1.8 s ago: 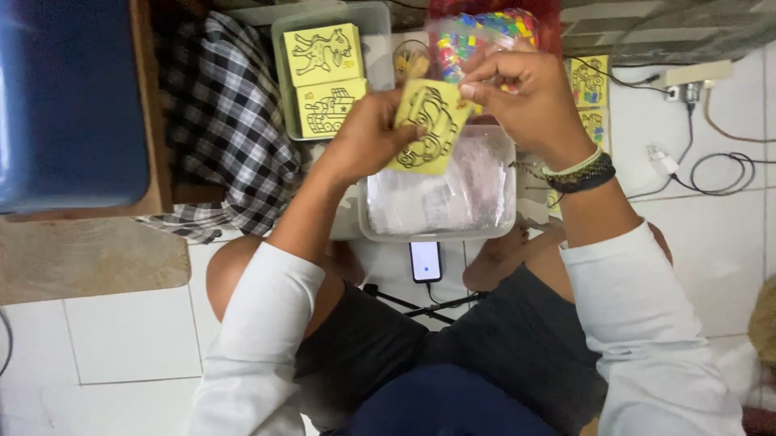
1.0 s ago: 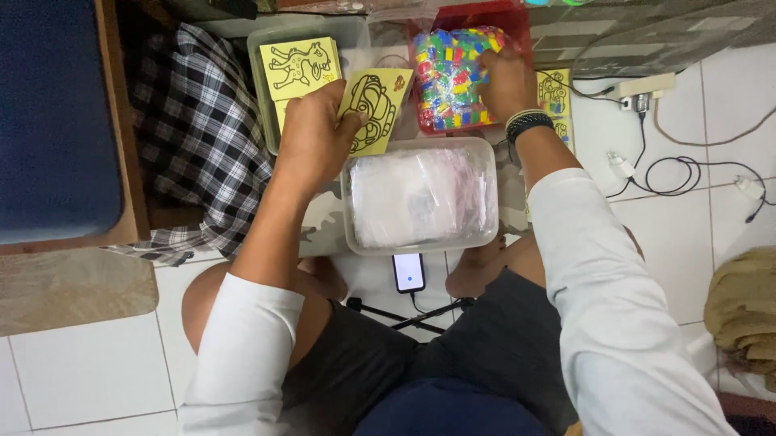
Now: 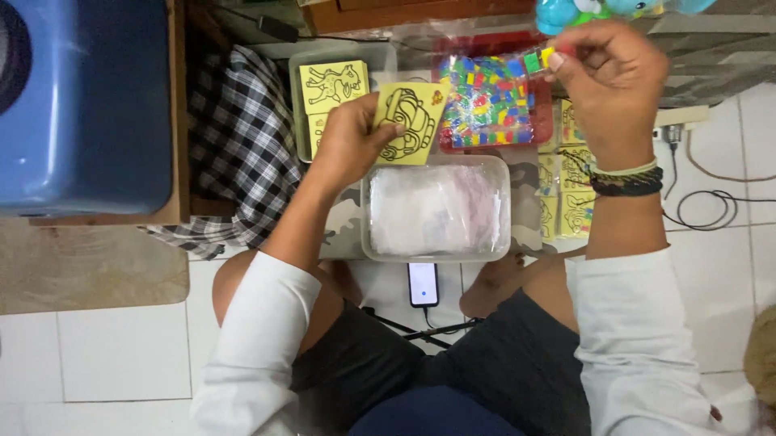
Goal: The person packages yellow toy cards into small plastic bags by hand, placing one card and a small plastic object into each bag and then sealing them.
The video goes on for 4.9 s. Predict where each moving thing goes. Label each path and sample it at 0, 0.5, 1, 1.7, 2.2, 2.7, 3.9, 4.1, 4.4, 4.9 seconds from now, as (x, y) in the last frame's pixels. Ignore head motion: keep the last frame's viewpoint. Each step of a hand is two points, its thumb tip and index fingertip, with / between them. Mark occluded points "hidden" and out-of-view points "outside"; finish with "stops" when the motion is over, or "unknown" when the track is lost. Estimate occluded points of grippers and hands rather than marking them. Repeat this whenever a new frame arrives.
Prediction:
yellow car card in clear bag: (409, 122) (431, 135) (439, 140) (440, 133) (352, 81) (356, 77) (383, 87) (405, 102) (415, 111) (415, 110)
strip of colored packets: (533, 62) (479, 120) (485, 123) (452, 142) (375, 91) (370, 95) (390, 110) (409, 120) (419, 128) (430, 132)
thin wooden stick: hidden hidden hidden hidden hidden hidden (500, 6) (464, 37) (438, 72) hidden
left hand: (400, 130)/(400, 122) (418, 143)/(411, 136) (422, 150)/(420, 127) (426, 142)/(417, 139) (345, 87)/(340, 73) (342, 90)/(337, 69) (366, 100)/(363, 88) (389, 113)/(380, 109) (400, 121)/(394, 113) (405, 122)/(397, 119)
right hand: (547, 65)/(569, 34) (493, 131)/(485, 129) (495, 94)/(502, 87) (477, 91)/(471, 79) (432, 94)/(425, 88) (410, 110)/(417, 88) outside (491, 7)/(499, 5) (459, 53)/(457, 53) (447, 60)/(457, 2)

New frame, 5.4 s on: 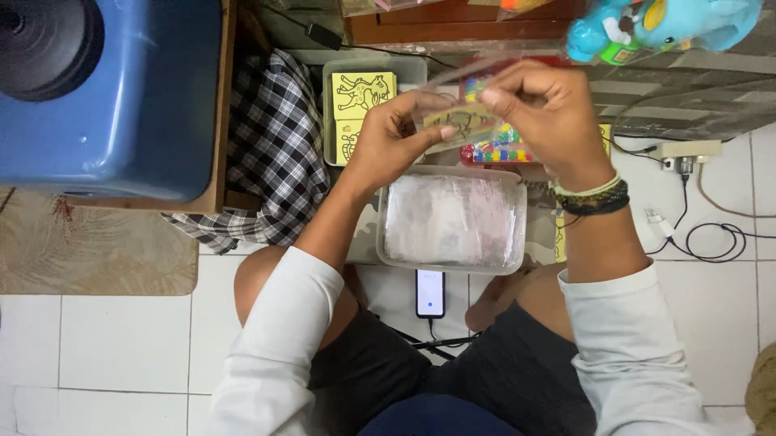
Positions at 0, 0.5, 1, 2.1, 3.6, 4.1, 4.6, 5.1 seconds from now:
yellow car card in clear bag: (458, 122) (457, 153) (496, 146) (464, 140) (537, 141) (727, 159) (598, 161) (570, 139)
strip of colored packets: (463, 160) (462, 179) (483, 173) (464, 158) (491, 169) (716, 179) (574, 191) hidden
left hand: (449, 132)/(450, 112) (449, 119)/(454, 104) (460, 141)/(451, 79) (438, 128)/(442, 109) (452, 137)/(446, 137) (439, 136)/(445, 115) (404, 145)/(405, 133) (400, 148)/(399, 136)
right hand: (486, 102)/(484, 101) (486, 135)/(481, 140) (520, 106)/(503, 125) (488, 129)/(487, 113) (503, 146)/(507, 140) (663, 175)/(668, 164) (582, 173)/(585, 170) (559, 148)/(561, 151)

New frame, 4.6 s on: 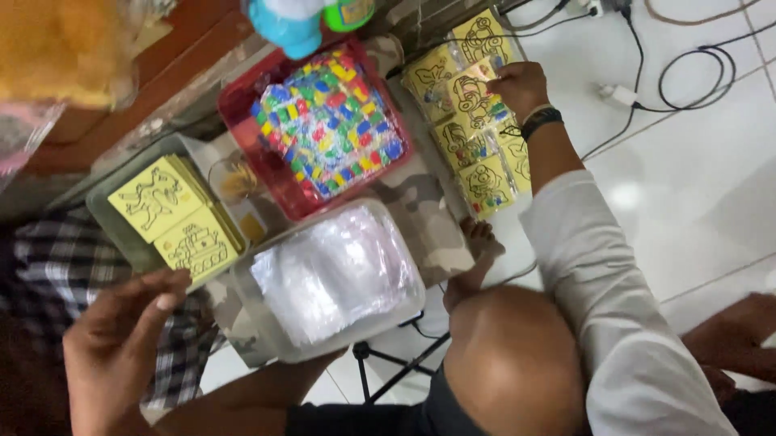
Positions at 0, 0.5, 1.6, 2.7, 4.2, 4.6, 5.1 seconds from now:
yellow car card in clear bag: (475, 96) (440, 70) (435, 74) (426, 98) (426, 98) (426, 98) hidden
clear plastic bag: hidden hidden hidden hidden (333, 250) (285, 263) (231, 272)
strip of colored packets: (498, 109) hidden hidden (447, 98) hidden hidden hidden
left hand: (168, 303)/(166, 283) (176, 298)/(171, 281) (194, 303)/(194, 277) (180, 319)/(176, 294) (318, 249)/(317, 245) (268, 272)/(273, 262) (247, 284)/(252, 269)
right hand: (490, 90)/(495, 81) (457, 63)/(462, 64) (432, 130)/(450, 93) (551, 181)/(529, 179) (338, 217)/(329, 198) (291, 248)/(284, 231) (226, 259)/(224, 224)

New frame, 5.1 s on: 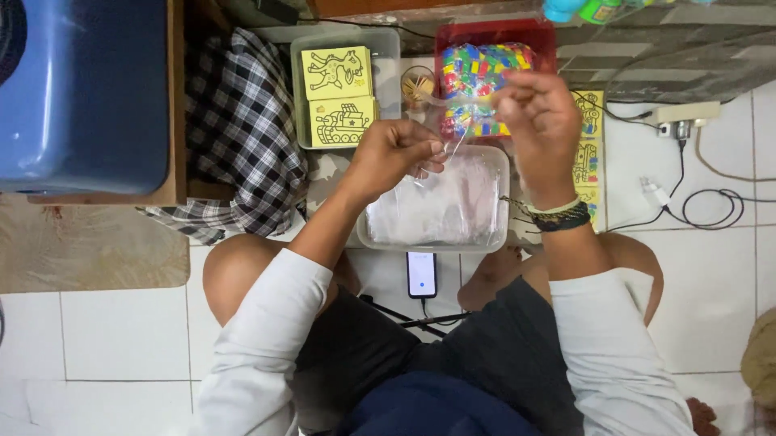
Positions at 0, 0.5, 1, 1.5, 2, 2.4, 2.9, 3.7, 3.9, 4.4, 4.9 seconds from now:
yellow deer card: (336, 71) (336, 71) (336, 71) (353, 82) (374, 95) (393, 108) (529, 32) (506, 51) (485, 58) (465, 92) (444, 121)
clear plastic bag: (451, 127) (441, 129) (288, 64) (254, 39) (257, 44) (277, 40) (424, 82) (449, 116) (449, 121) (448, 124) (445, 117)
left hand: (437, 148)/(438, 143) (432, 153)/(433, 146) (284, 71)/(285, 68) (254, 74)/(250, 66) (251, 68)/(247, 63) (277, 66)/(276, 65) (406, 104)/(406, 102) (427, 131)/(427, 129) (432, 134)/(435, 131) stops
right hand: (498, 102)/(505, 82) (445, 155)/(448, 145) (390, 111)/(383, 104) (323, 78)/(338, 80) (333, 64)/(333, 53) (404, 107)/(404, 93) (561, 47)/(578, 28) (539, 62)/(548, 57) (521, 68)/(536, 50) (506, 75)/(510, 45) (476, 93)/(480, 93)

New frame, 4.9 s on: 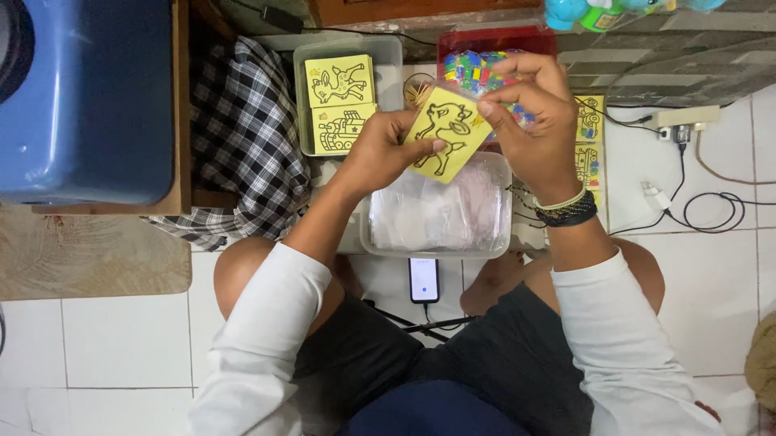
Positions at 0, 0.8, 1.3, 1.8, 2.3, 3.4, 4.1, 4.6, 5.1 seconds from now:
yellow deer card: (446, 133) (428, 133) (390, 94) (361, 91) (362, 91) (444, 111) (427, 95) (355, 58) (313, 55)
clear plastic bag: (447, 130) (433, 120) (401, 79) (371, 77) (372, 76) (446, 97) (429, 79) (367, 54) (352, 50)
strip of colored packets: hidden hidden hidden hidden (521, 70) (488, 70) (435, 113) (384, 73) (362, 72)
left hand: (438, 147)/(437, 144) (413, 137)/(420, 121) (380, 108)/(384, 86) (355, 102)/(358, 81) (356, 100)/(359, 81) (425, 122)/(428, 110) (413, 108)/(418, 87) (358, 71)/(357, 49) (341, 70)/(337, 43)
right hand: (479, 107)/(483, 107) (462, 126)/(464, 125) (508, 78)/(500, 68) (519, 101)/(515, 87) (518, 76)/(520, 68) (503, 74)/(502, 61) (501, 51)/(496, 27) (434, 87)/(432, 82) (436, 92)/(442, 81)

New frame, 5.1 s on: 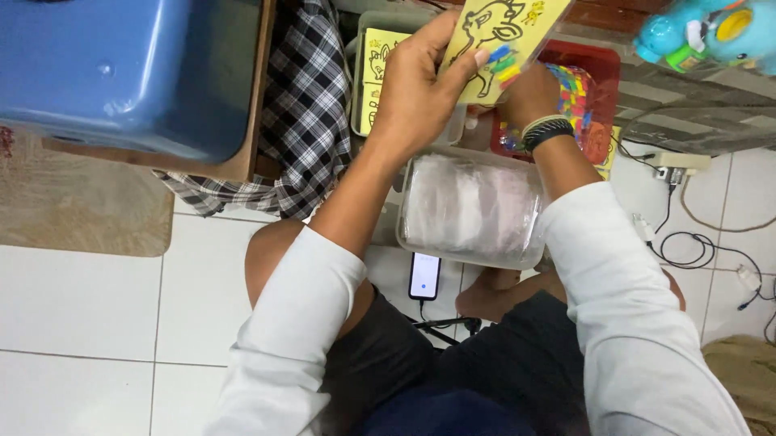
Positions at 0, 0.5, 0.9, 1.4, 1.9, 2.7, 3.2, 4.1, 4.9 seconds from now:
yellow deer card: (500, 41) (506, 51) (530, 87) (561, 126) (563, 130) (570, 101) (603, 120) (558, 142) (562, 137)
clear plastic bag: (502, 39) (508, 48) (553, 66) (579, 111) (579, 118) (578, 96) (626, 114) (574, 122) (580, 113)
strip of colored packets: (504, 65) (513, 72) (531, 107) (556, 146) (565, 151) hidden hidden (553, 164) (554, 164)
thin wooden stick: hidden hidden (691, 64) (650, 104) hidden hidden hidden hidden hidden
left hand: (480, 57)/(487, 26) (487, 65)/(495, 32) (514, 94)/(522, 80) (542, 133)/(546, 123) (541, 135)/(544, 129) (692, 295)/(760, 258) (601, 173)/(647, 92) (555, 101)/(560, 81) (556, 121)/(583, 92)
right hand: (500, 91)/(509, 81) (519, 92)/(520, 82) (727, 66)/(754, 68) (668, 102)/(681, 97) (615, 108)/(616, 106) (605, 117)/(610, 114) (655, 124)/(663, 127) (602, 117)/(597, 122) (615, 108)/(641, 69)

